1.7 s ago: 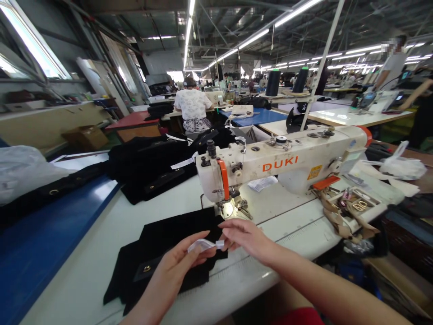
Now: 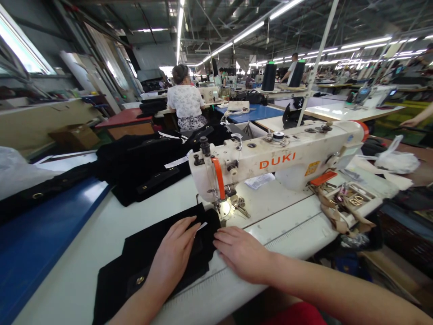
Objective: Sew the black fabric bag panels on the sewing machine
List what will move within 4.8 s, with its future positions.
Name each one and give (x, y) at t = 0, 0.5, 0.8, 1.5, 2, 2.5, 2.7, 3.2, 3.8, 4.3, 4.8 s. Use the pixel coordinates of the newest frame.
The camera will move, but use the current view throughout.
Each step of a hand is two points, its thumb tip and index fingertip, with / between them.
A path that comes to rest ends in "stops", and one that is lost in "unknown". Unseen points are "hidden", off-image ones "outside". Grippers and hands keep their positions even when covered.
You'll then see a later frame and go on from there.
white fabric label: (202, 226) (216, 223) (218, 223) (218, 222) (218, 223) (219, 223) (219, 220) (218, 214) (219, 216) (221, 211) (221, 211)
black fabric bag panel: (150, 255) (155, 252) (155, 251) (156, 247) (155, 247) (156, 246) (157, 246) (159, 244) (162, 243) (164, 237) (164, 238)
left hand: (194, 233)/(202, 224) (204, 229)/(215, 226) (211, 228)/(218, 228) (212, 226)/(218, 225) (210, 228)/(218, 225) (211, 228)/(218, 225) (214, 237)/(219, 224) (215, 229)/(219, 215) (217, 235)/(220, 219) (217, 229)/(220, 214) (218, 228)/(221, 213)
right hand: (219, 254)/(213, 245) (221, 254)/(214, 247) (221, 253)/(214, 247) (222, 254)/(213, 247) (229, 242)/(223, 240) (225, 230)/(223, 229) (224, 231)/(224, 230) (224, 220)/(223, 221) (224, 222)/(224, 223) (225, 217)/(225, 219) (226, 217)/(224, 218)

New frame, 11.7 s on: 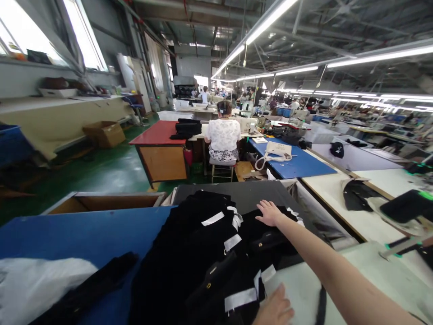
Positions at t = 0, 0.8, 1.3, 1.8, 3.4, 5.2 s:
small stack of black bag panels: (269, 237) (281, 245) (285, 245) (297, 297) hidden hidden
large stack of black bag panels: (189, 262) (189, 262) (189, 262) (189, 262) (189, 262) (220, 308)
left hand: (278, 283)/(280, 288) (271, 243)/(275, 248) (277, 233)/(273, 236) (263, 293)/(244, 260) outside outside
right hand: (254, 216)/(255, 205) (271, 223)/(273, 221) (283, 220)/(283, 221) (289, 246)/(272, 263) (190, 285)/(188, 226) (226, 311)/(220, 275)

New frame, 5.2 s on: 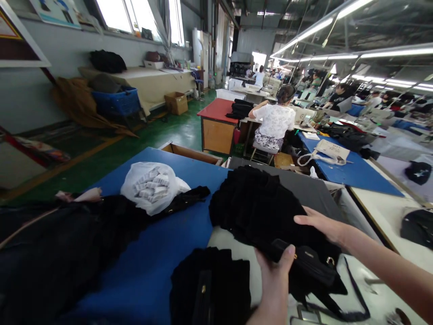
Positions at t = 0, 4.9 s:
large stack of black bag panels: (274, 226) outside
left hand: (288, 245)/(257, 234) outside/(156, 317)

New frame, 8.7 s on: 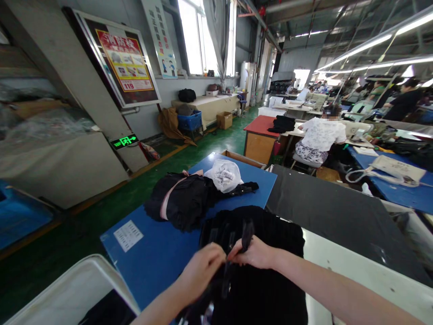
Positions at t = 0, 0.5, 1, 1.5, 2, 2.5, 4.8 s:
black fabric tie strip: (237, 248) (236, 244) (231, 245) (240, 244) (229, 241) (239, 251) (211, 263)
left hand: (229, 259)/(229, 273) (234, 242)/(238, 232) (223, 211)/(227, 208) (230, 242)/(227, 250) (228, 244)/(222, 255) (219, 223)/(218, 243) (214, 250)/(210, 256)
right hand: (230, 262)/(227, 264) (233, 242)/(237, 246) (233, 246)/(236, 248) (248, 249)/(257, 252) (229, 227)/(239, 250) (242, 221)/(254, 239) (224, 267)/(230, 274)

